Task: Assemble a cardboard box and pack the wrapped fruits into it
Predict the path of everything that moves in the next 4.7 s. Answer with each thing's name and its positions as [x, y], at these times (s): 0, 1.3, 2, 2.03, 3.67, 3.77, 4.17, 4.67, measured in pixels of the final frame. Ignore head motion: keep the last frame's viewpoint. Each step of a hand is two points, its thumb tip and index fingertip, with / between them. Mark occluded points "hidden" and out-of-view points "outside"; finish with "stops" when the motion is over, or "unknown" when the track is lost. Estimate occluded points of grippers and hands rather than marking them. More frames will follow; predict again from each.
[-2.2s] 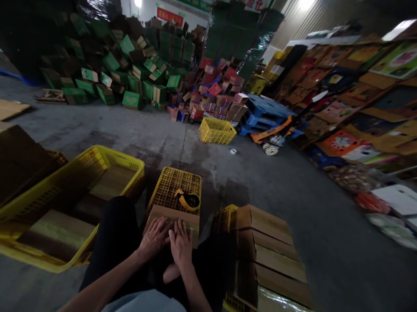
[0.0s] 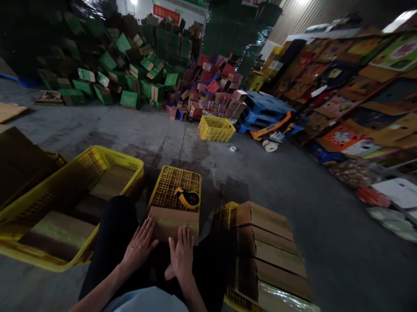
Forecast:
left hand: [155, 239]/[155, 222] [160, 226]/[156, 210] [164, 232]/[169, 219] [164, 233]/[168, 218] unknown
right hand: [171, 239]/[180, 227] [188, 227]/[189, 220] [162, 230]/[169, 218] [164, 230]/[170, 218] [144, 236]/[149, 223] [147, 236]/[151, 223] [177, 241]/[181, 229] [198, 233]/[197, 226]

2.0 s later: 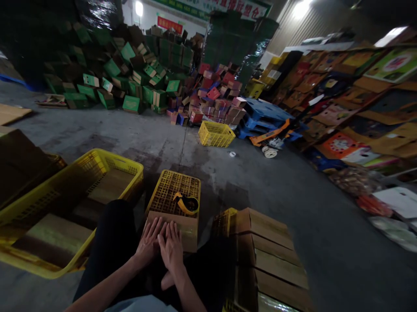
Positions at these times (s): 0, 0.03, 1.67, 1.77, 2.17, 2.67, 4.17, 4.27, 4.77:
right hand: [160, 236]/[167, 224] [162, 236]/[168, 224] [141, 242]/[147, 228] [144, 242]/[149, 229] [174, 248]/[179, 235] [196, 240]/[196, 232] [167, 237]/[176, 227] [163, 237]/[170, 226] [181, 236]/[189, 228]

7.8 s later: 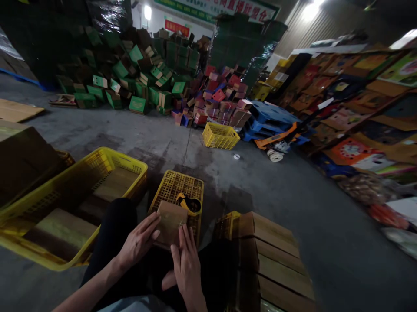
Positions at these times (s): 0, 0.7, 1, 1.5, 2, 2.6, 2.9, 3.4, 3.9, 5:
left hand: [158, 232]/[162, 217] [167, 243]/[176, 229] [161, 242]/[168, 227] [158, 244]/[167, 235] [160, 239]/[168, 227] [181, 238]/[187, 223] [168, 239]/[176, 231] [160, 240]/[166, 225] [160, 240]/[167, 226] [155, 244]/[162, 230]
right hand: [176, 246]/[182, 226] [175, 245]/[180, 227] [172, 235]/[180, 218] [146, 226]/[152, 210] [174, 224]/[175, 211] [190, 232]/[184, 215] [189, 234]/[181, 217] [181, 242]/[181, 224] [175, 243]/[178, 228] [152, 229]/[159, 210]

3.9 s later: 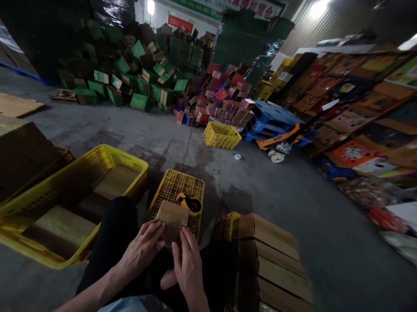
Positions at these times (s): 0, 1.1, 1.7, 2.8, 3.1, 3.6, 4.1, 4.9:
small brown taped cardboard box: [171, 223] [171, 223] [172, 224] [151, 218] [170, 226] [175, 231] stops
left hand: [160, 241]/[168, 227] [155, 245]/[162, 231] [169, 233]/[177, 222] [139, 215]/[142, 198] [145, 220]/[149, 204] [159, 236]/[156, 218] [168, 245]/[169, 227] [155, 241]/[154, 223]
right hand: [176, 244]/[179, 229] [153, 230]/[160, 211] [178, 236]/[186, 218] [178, 228]/[173, 221] [192, 231]/[190, 228] [186, 241]/[197, 232] [173, 243]/[185, 231] [170, 234]/[180, 222]

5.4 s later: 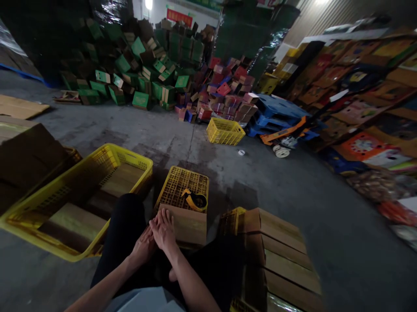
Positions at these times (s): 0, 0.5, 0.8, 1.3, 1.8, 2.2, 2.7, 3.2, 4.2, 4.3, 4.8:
left hand: [157, 238]/[163, 223] [163, 233]/[163, 217] [170, 226]/[169, 211] [193, 243]/[198, 227] [169, 228]/[170, 213] [173, 234]/[177, 220] [165, 226]/[165, 213] [177, 235]/[180, 219] [167, 224]/[171, 212] [169, 224]/[171, 211] [172, 227]/[169, 211]
right hand: [153, 222]/[159, 211] [187, 230]/[194, 219] [198, 232]/[201, 220] [194, 235]/[200, 223] [192, 244]/[203, 232] [175, 238]/[184, 225] [190, 238]/[196, 227] [177, 231]/[182, 220] [173, 224]/[179, 213] [182, 226]/[189, 216] [202, 231]/[206, 222]

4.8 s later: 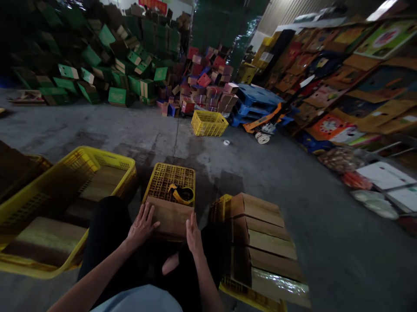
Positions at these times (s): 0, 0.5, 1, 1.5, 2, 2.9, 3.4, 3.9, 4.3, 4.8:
small brown taped cardboard box: [168, 218] [169, 219] [169, 217] [167, 217] [167, 217] [168, 217] [168, 220] [180, 219] [165, 223] [164, 222]
left hand: [158, 222]/[154, 207] [158, 221]/[152, 206] [159, 219]/[152, 204] [161, 227]/[165, 213] [164, 227]/[159, 210] [158, 224]/[159, 209] [152, 214]/[153, 208] [158, 219]/[162, 215] [142, 216]/[150, 202] [152, 232]/[158, 214]
right hand: [188, 221]/[193, 212] [186, 237]/[190, 226] [173, 225]/[183, 214] [164, 227]/[170, 214] [174, 219]/[184, 211] [177, 221]/[184, 210] [188, 223]/[193, 216] [170, 226]/[183, 206] [139, 241]/[151, 215] [155, 239]/[162, 216]

